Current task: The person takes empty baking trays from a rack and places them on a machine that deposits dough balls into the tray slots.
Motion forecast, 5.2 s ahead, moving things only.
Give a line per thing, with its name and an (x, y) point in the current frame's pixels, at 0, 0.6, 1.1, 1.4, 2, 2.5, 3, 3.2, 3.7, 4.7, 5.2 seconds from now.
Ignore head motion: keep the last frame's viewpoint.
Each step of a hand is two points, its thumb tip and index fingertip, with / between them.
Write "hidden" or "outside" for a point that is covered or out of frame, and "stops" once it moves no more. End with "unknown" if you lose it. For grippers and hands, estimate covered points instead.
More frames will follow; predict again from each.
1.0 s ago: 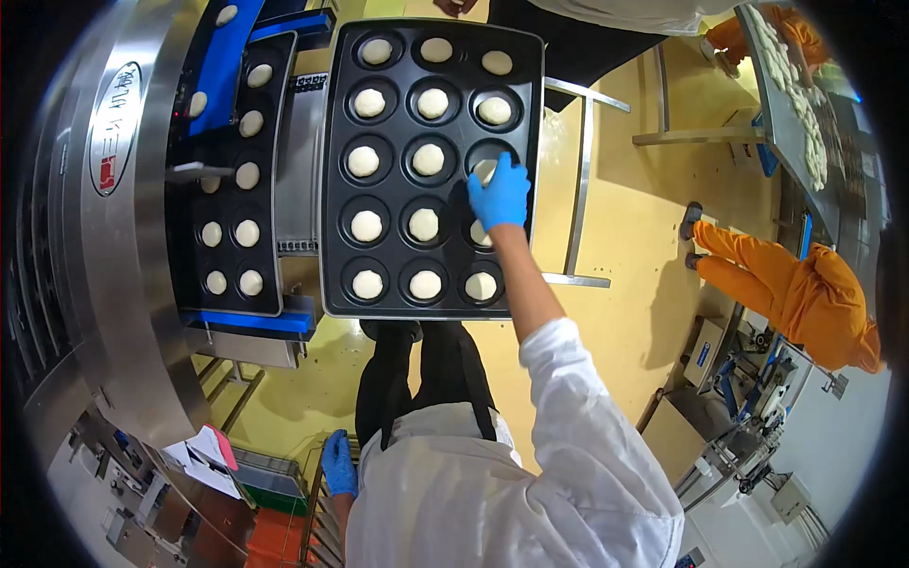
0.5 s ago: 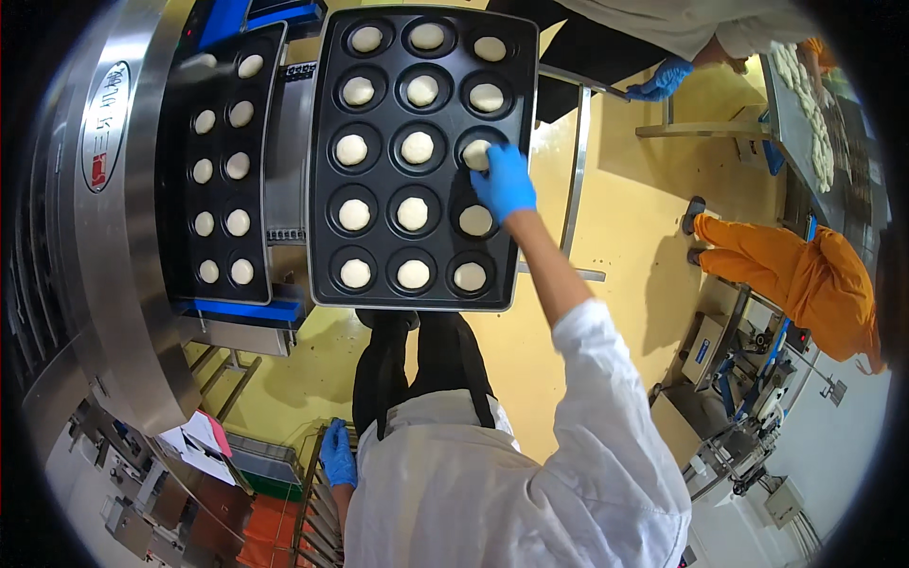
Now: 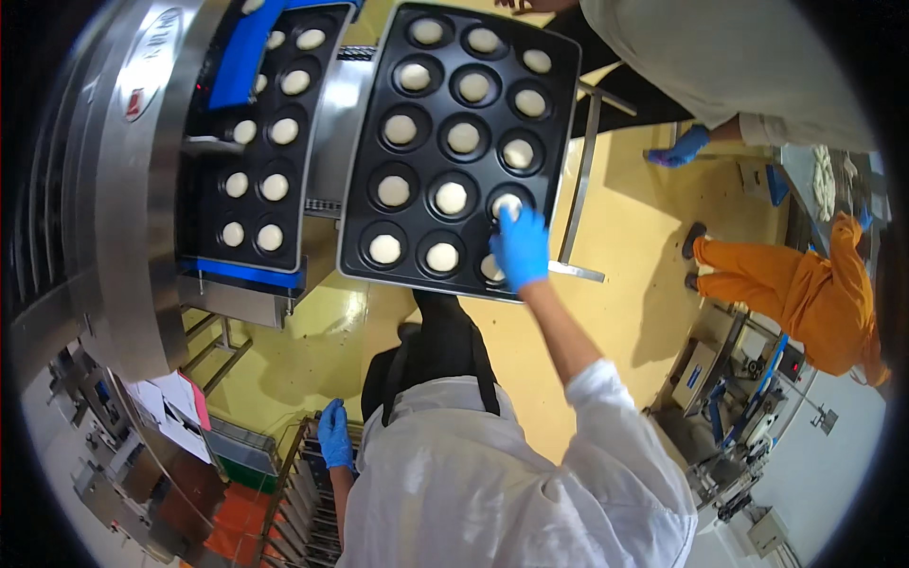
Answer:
black baking tray with round slots: hidden (349, 524) (345, 489) (341, 486) (327, 535) outside outside hidden hidden hidden hidden
left hand: (341, 411)/(340, 403) (439, 482)/(439, 474) (497, 439)/(495, 431) (452, 468)/(454, 460) (424, 422)/(437, 409) (425, 409)/(431, 392) (201, 520)/(190, 513) (84, 473)/(76, 463) unknown
right hand: (491, 241)/(491, 221) (381, 427)/(386, 418) (360, 446)/(358, 441) (369, 440)/(364, 438) (353, 512)/(332, 499) (323, 543)/(304, 536) (211, 525)/(163, 504) unknown

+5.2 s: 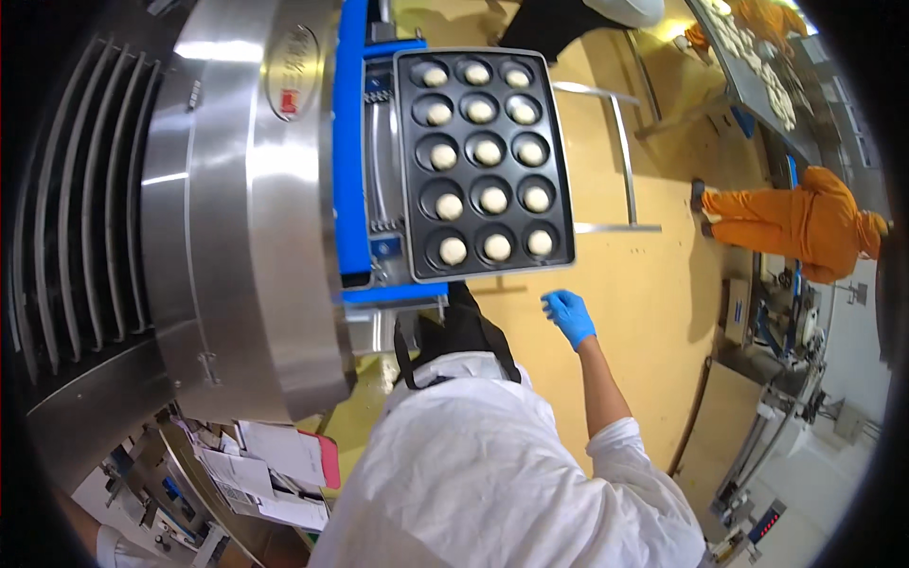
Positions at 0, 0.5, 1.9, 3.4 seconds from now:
white dough ball: (453, 251) (443, 250) (467, 237) (467, 237)
white dough ball: (443, 156) (443, 156) (435, 158) (465, 156)
white dough ball: (480, 111) (480, 111) (480, 111) (505, 109)
right hand: (544, 295)/(539, 300) (438, 257)/(446, 240) (435, 171)/(431, 158) (501, 119)/(508, 102)

